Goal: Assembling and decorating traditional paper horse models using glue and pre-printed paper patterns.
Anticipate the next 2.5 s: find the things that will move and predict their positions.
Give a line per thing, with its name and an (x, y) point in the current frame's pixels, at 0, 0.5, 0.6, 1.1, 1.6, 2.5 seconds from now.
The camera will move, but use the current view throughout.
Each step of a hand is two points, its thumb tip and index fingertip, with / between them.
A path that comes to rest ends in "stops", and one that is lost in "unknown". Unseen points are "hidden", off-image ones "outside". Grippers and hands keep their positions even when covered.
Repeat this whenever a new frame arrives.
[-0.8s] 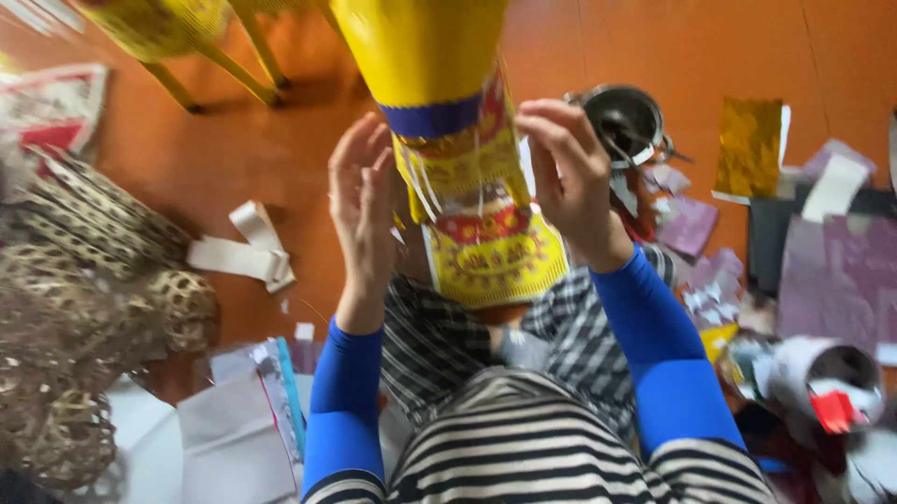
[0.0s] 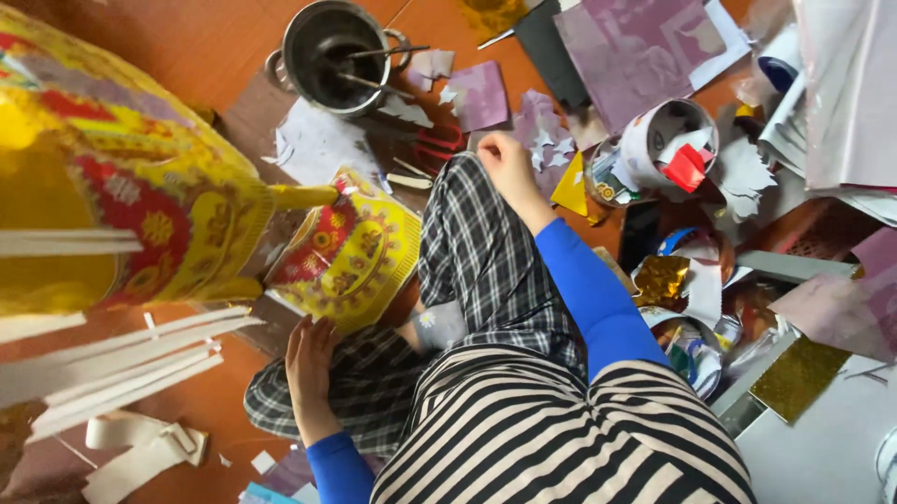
wooden glue stick: (376, 85) (392, 89) (387, 89) (384, 82) (392, 76) (392, 76)
small foil paper decoration: hidden hidden hidden hidden (379, 251) (337, 265)
left hand: (301, 329)/(309, 314) (316, 330)/(320, 315) (316, 326)/(319, 312) (339, 309)/(334, 297) (393, 262)/(373, 239) (345, 284)/(327, 270)
right hand: (478, 147)/(477, 145) (436, 118)/(438, 117) (433, 117)/(437, 115) (426, 131)/(424, 125) (385, 254)/(372, 239) (343, 261)/(337, 257)

